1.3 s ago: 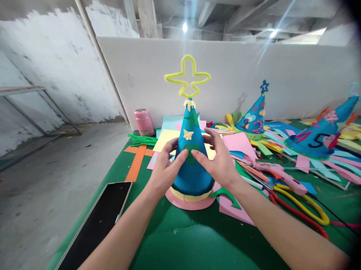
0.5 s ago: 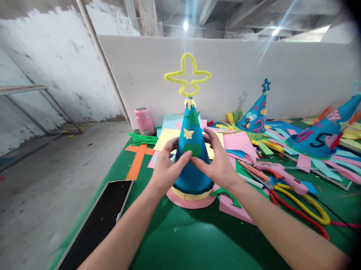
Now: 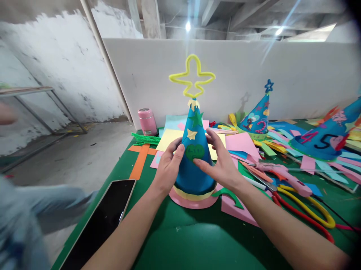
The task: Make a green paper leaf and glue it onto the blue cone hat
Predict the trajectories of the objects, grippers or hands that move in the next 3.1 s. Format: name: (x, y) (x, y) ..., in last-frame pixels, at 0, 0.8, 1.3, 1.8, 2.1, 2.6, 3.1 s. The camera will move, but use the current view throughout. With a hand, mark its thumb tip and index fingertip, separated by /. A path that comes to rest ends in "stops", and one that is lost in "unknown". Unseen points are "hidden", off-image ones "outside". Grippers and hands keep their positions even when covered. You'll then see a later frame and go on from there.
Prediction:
left hand: (184, 144)/(187, 137) (197, 156)/(179, 133) (207, 147)/(185, 127) unknown
right hand: (195, 161)/(207, 129) (231, 176)/(239, 145) (245, 183)/(251, 159) (245, 183)/(250, 159) (245, 183)/(250, 159) (242, 189)/(244, 164) (240, 189)/(241, 165)

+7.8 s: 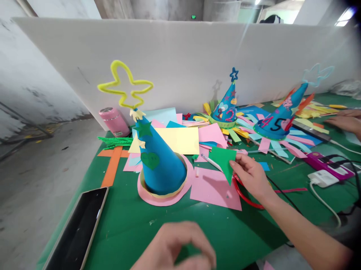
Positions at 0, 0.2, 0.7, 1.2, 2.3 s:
green paper scrap: (223, 160) (205, 183) (197, 198) (197, 195) (206, 153)
large yellow paper sheet: (175, 140) (175, 140) (175, 140) (173, 141) (232, 116)
left hand: (208, 221)/(211, 222) (197, 193)/(204, 193) (195, 195)/(197, 211) (192, 197)/(190, 212) (205, 149)/(207, 149)
right hand: (232, 162)/(234, 167) (218, 190)/(210, 185) (209, 198)/(200, 189) (194, 147)/(197, 138) (261, 144)/(262, 150)

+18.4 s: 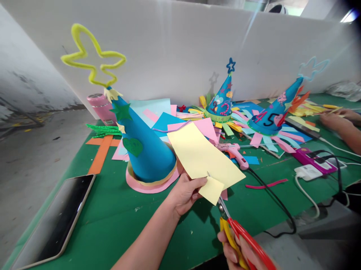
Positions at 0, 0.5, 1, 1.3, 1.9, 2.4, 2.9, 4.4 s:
large yellow paper sheet: (204, 157) (197, 151) (197, 151) (197, 151) (194, 149) (227, 124) (177, 126) (173, 136)
scissors with red and yellow handles: (226, 215) (232, 219) (252, 214) (242, 187) (237, 188) stops
small yellow paper square: (212, 190) (205, 183) (195, 184) (193, 187) (190, 193) (191, 194) (192, 193) (185, 183)
left hand: (213, 180)/(211, 176) (204, 173)/(206, 167) (197, 174)/(198, 167) (195, 175)/(193, 173) (191, 184)/(184, 185) (193, 185)/(186, 187) (192, 185)/(186, 187) (183, 175)/(178, 178)
right hand: (235, 232)/(219, 238) (242, 237)/(234, 251) (272, 227)/(252, 205) (255, 200)/(248, 183) (217, 161)/(216, 160) (254, 126)/(246, 120) (194, 113)/(192, 113) (186, 177)/(186, 181)

